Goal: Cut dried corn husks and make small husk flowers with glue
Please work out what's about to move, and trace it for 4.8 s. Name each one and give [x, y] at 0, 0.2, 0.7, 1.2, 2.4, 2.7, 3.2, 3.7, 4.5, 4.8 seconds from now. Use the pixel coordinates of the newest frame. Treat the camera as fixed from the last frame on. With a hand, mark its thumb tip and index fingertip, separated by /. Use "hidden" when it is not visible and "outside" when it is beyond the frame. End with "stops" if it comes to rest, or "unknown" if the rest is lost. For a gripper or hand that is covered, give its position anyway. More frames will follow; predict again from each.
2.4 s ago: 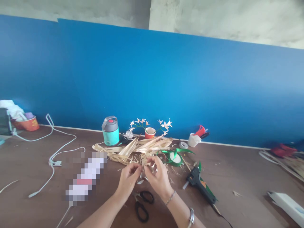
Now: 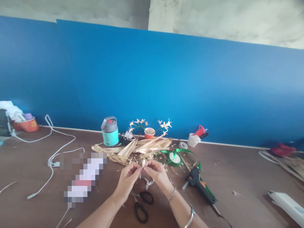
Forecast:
black hot glue gun: [197, 181] [197, 181] [197, 181] [197, 181] [197, 181] [197, 181] [197, 181] [197, 181] [196, 178] [197, 171]
right hand: [144, 168]/[146, 168] [145, 168]/[147, 169] [145, 169]/[147, 169] [145, 170]/[146, 170] [147, 165]/[149, 168] [146, 169]/[148, 169] [147, 165]/[147, 171] [152, 159]/[151, 164] [202, 188]/[202, 182] [201, 178]/[203, 173]

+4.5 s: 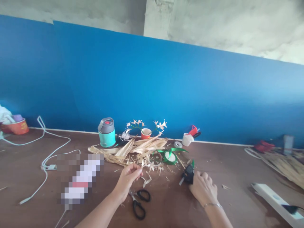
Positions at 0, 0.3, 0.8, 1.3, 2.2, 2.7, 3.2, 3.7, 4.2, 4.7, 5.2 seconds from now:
black hot glue gun: [190, 175] [191, 168] [177, 172] [153, 180] stops
right hand: [195, 184]/[195, 179] [194, 175]/[196, 170] [172, 172]/[173, 174] [155, 184]/[152, 184] [154, 184]/[151, 185] [154, 184]/[151, 185] [155, 184]/[151, 185] [155, 184]/[151, 185] [155, 184]/[154, 188] stops

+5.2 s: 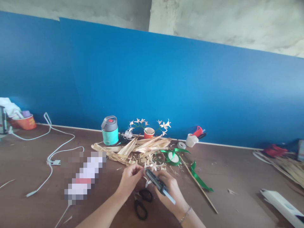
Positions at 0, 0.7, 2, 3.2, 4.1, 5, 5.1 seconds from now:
black hot glue gun: [156, 181] [156, 181] [184, 169] [192, 177] stops
corn husk petal: [146, 185] [146, 185] [146, 185] [147, 183] [150, 171] stops
right hand: [158, 186]/[156, 188] [158, 185]/[156, 188] [185, 178]/[186, 172] [152, 182]/[148, 181] [151, 173]/[152, 173] [151, 172]/[149, 174] [152, 172]/[149, 173]

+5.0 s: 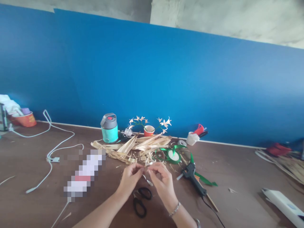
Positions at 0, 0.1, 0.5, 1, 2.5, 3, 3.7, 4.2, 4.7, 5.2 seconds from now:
corn husk petal: [150, 182] [150, 182] [150, 182] [150, 182] [150, 182] [148, 181] [148, 166] [148, 168] hidden hidden
right hand: [150, 171]/[148, 172] [151, 170]/[148, 171] [152, 170]/[150, 172] [152, 170]/[149, 171] [152, 173]/[150, 167] [153, 183]/[146, 181] [149, 173]/[149, 170] [153, 170]/[151, 171] stops

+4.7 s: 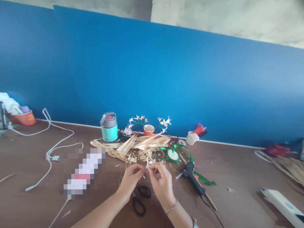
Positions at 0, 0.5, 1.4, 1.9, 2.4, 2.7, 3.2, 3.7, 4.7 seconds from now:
small corn husk flower: [147, 167] [147, 167] [147, 165] [147, 168] [149, 169] [149, 169] [148, 169] [146, 165] [152, 172]
left hand: [147, 168]/[145, 174] [147, 169]/[145, 174] [146, 167]/[145, 171] [144, 169]/[144, 171] [144, 170]/[146, 172] [143, 171]/[146, 172] [144, 170]/[146, 172] [144, 167]/[144, 168] [150, 174]/[148, 180]
right hand: [151, 169]/[149, 172] [152, 169]/[150, 172] [152, 170]/[152, 165] [152, 168]/[150, 178] [149, 171]/[151, 178] [150, 171]/[151, 177] [149, 170]/[151, 176] [154, 166]/[151, 173] [154, 170]/[153, 173]

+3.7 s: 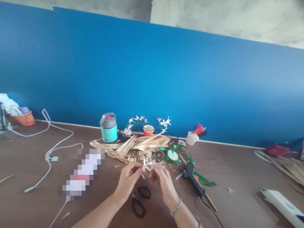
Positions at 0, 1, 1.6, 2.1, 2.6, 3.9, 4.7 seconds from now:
small corn husk flower: [145, 166] [152, 173] [150, 169] stops
left hand: [143, 168]/[143, 169] [149, 175]/[147, 181] [148, 174]/[145, 178] [149, 175]/[147, 177] [146, 172]/[146, 174] [147, 173]/[148, 176] [146, 174]/[148, 176]
right hand: [154, 166]/[150, 173] [153, 171]/[153, 173] [152, 169]/[153, 172] [152, 171]/[153, 175] [151, 172]/[152, 175] [151, 168]/[150, 172] [150, 172]/[152, 176]

